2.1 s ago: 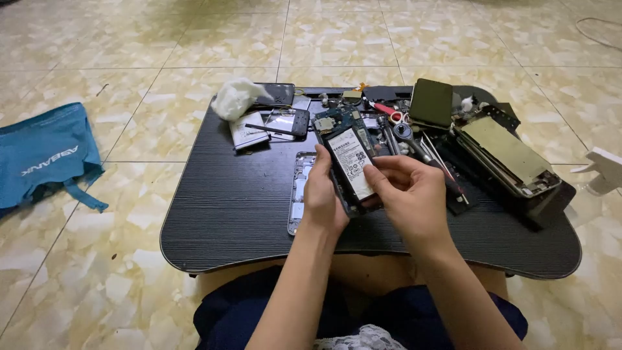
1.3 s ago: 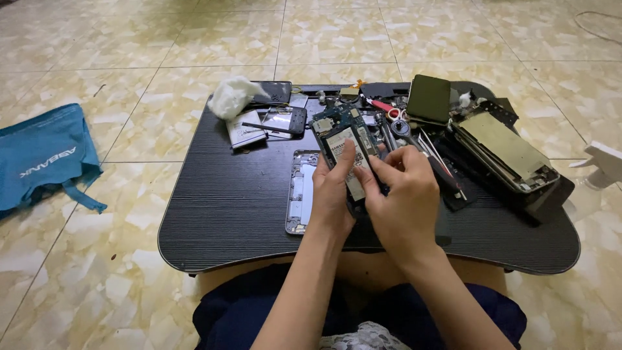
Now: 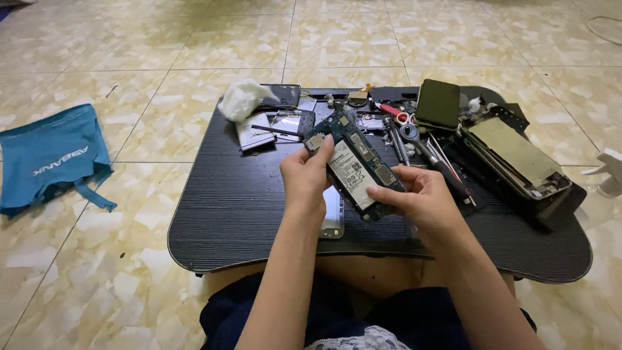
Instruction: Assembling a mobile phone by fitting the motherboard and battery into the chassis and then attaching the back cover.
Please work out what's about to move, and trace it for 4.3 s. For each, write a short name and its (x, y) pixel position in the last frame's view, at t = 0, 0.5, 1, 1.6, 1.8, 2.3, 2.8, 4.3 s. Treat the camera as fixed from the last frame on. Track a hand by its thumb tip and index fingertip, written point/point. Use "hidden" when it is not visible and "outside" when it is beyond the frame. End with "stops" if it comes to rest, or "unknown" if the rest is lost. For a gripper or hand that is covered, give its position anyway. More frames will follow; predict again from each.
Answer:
phone chassis with blue motherboard: (355, 163) (357, 166) (361, 155) (357, 156) (358, 158) (379, 164) (380, 166) hidden
white-labelled Samsung battery: (352, 174) (355, 176) (358, 160) (354, 163) (356, 166) (378, 170) (378, 172) hidden
silver phone back cover: (328, 202) (328, 202) (328, 202) (328, 202) (328, 202) (328, 202) (318, 193) (328, 179)
left hand: (329, 136)/(329, 147) (335, 141)/(330, 145) (360, 157)/(348, 149) (350, 159)/(339, 150) (359, 164)/(344, 158) (333, 183)/(288, 170) (336, 197)/(303, 183) (325, 153)/(316, 159)
right hand: (367, 190)/(370, 177) (371, 194)/(376, 179) (372, 177)/(379, 165) (341, 202)/(380, 162) (342, 202)/(386, 167) (359, 195)/(408, 172) (358, 197)/(408, 175) (359, 183)/(360, 177)

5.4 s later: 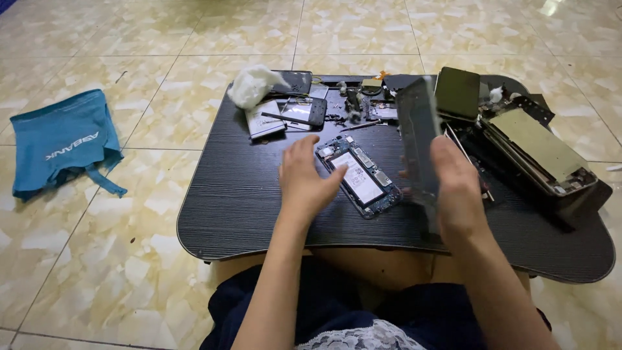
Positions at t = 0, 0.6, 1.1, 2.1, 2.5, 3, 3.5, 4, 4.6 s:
silver phone back cover: (420, 151) (410, 149) (353, 176) (299, 178) stops
left hand: (344, 170)/(318, 140) (337, 141)/(327, 134) (283, 120)/(342, 151) (247, 137)/(305, 143) (248, 138)/(306, 145) stops
right hand: (440, 135)/(418, 140) (445, 129)/(403, 129) (392, 149)/(361, 155) (351, 197)/(388, 158) (348, 197)/(391, 152) (347, 198)/(387, 151) (347, 200)/(386, 153) (347, 197)/(385, 153) (347, 194)/(387, 153)

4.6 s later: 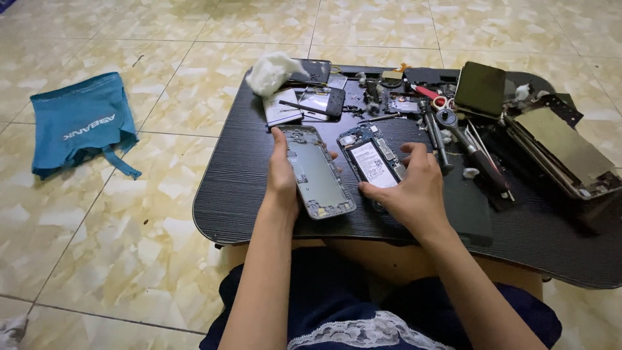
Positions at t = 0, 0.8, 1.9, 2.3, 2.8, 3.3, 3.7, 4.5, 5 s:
phone chassis with blue motherboard: (373, 163) (379, 167) (390, 166) (384, 160) stops
white-labelled Samsung battery: (372, 166) (375, 170) (385, 169) (382, 161) (382, 162) (384, 161) (384, 162) (381, 165) (379, 163)
silver phone back cover: (315, 172) (314, 171) (313, 172) (313, 172) (318, 175) (338, 183) (343, 187) stops
left hand: (266, 127)/(324, 141) (264, 128)/(323, 141) (263, 129)/(321, 142) (264, 130)/(322, 141) (275, 123)/(322, 142) (330, 162)/(310, 146) (342, 138)/(341, 140) (370, 154)/(359, 152) (366, 158)/(356, 153)
right hand: (360, 188)/(403, 149) (379, 163)/(406, 158) (387, 168)/(409, 157) (390, 157)/(391, 155) (384, 164)/(388, 154) (386, 165)/(390, 154) (387, 166)/(391, 154) (382, 169)/(389, 156) (396, 150)/(386, 148)

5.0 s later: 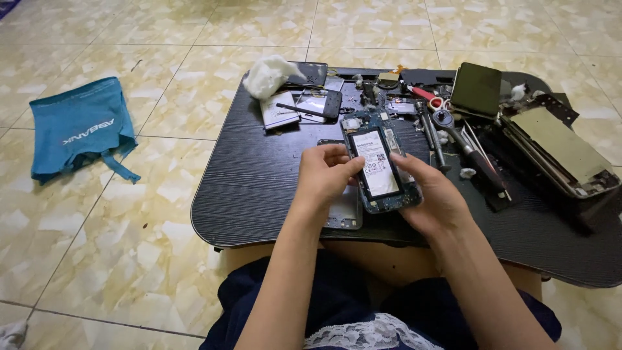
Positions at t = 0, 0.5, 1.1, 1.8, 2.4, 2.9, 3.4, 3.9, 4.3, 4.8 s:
phone chassis with blue motherboard: (380, 160) (366, 155) (401, 149) (399, 153) (402, 150) (401, 152) (398, 147) (391, 138) (365, 145) (367, 145)
white-labelled Samsung battery: (375, 163) (360, 161) (395, 151) (394, 155) (396, 152) (394, 155) (390, 152) (385, 145) hidden hidden
silver phone back cover: (341, 190) (341, 190) (341, 190) (341, 179) (310, 159) (312, 163) (318, 164) (327, 167) (341, 164) (339, 165)
left hand: (362, 159)/(352, 154) (352, 160)/(343, 155) (327, 157)/(297, 153) (365, 188)/(315, 163) (303, 144)/(316, 135) (294, 123)/(318, 139) (281, 119)/(320, 136) (288, 130)/(335, 136) (298, 133)/(341, 132) (294, 134)/(338, 132)
right hand: (391, 150)/(382, 149) (393, 140)/(361, 146) (391, 170)/(398, 143) (392, 172)/(399, 148) (396, 168)/(403, 142) (395, 170)/(401, 147) (389, 171)/(398, 150) (394, 169)/(394, 145) (401, 172)/(370, 144) (407, 174)/(373, 144)

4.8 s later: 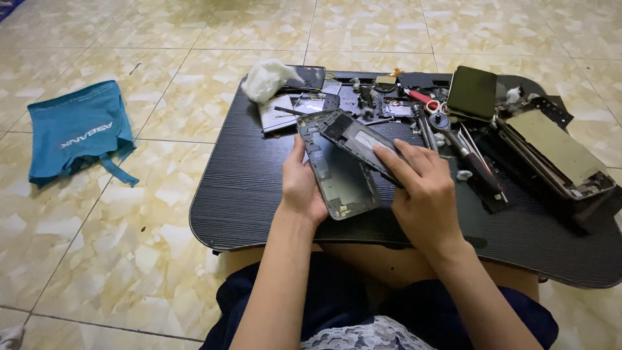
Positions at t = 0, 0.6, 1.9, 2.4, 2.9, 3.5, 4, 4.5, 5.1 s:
phone chassis with blue motherboard: (365, 147) (366, 148) (397, 133) (384, 145) (355, 151) (349, 155) (351, 154) (346, 156) (345, 158)
white-labelled Samsung battery: hidden hidden (392, 140) (376, 154) hidden hidden hidden hidden hidden
left hand: (293, 136)/(337, 134) (291, 133)/(339, 132) (293, 132)/(349, 127) (295, 133)/(341, 137) (308, 134)/(349, 143) (311, 135)/(344, 144) (313, 131)/(351, 143) (307, 130)/(350, 145) (304, 139)/(349, 145)
right hand: (406, 176)/(371, 146) (408, 174)/(373, 147) (399, 154)/(404, 142) (381, 176)/(390, 152) (386, 178)/(362, 148) (384, 188)/(360, 152) (386, 185)/(359, 150) (353, 187)/(351, 154) (351, 186)/(351, 154)

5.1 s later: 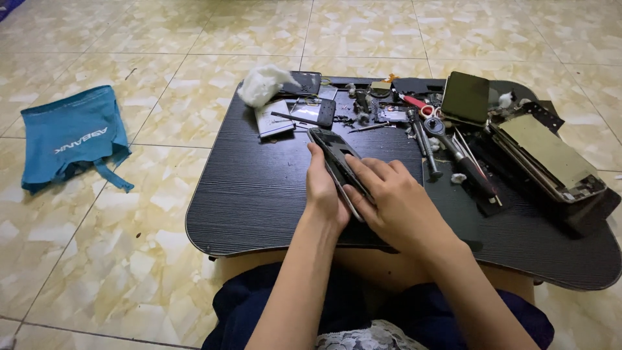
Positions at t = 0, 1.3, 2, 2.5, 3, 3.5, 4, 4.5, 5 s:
phone chassis with blue motherboard: (341, 162) (405, 146) (396, 150) (366, 160) (366, 160) (370, 160) (373, 158) (370, 159) (360, 166)
white-labelled Samsung battery: hidden (391, 158) (386, 158) (367, 172) (368, 166) (372, 166) (375, 162) (372, 165) (360, 173)
silver phone back cover: (337, 179) (334, 172) (332, 177) (338, 192) stops
left hand: (301, 144)/(345, 148) (328, 134)/(319, 156) (313, 151)/(308, 146) (348, 142)/(319, 134) (341, 137)/(316, 137) (346, 140)/(321, 141) (345, 152)/(323, 133) (347, 150)/(321, 133) (337, 155)/(314, 135)
right hand: (347, 190)/(347, 158) (400, 170)/(398, 158) (391, 162)/(396, 160) (379, 180)/(376, 168) (394, 172)/(384, 172) (383, 186)/(384, 173) (386, 183)/(389, 170) (381, 181)/(386, 172) (371, 187)/(374, 171)

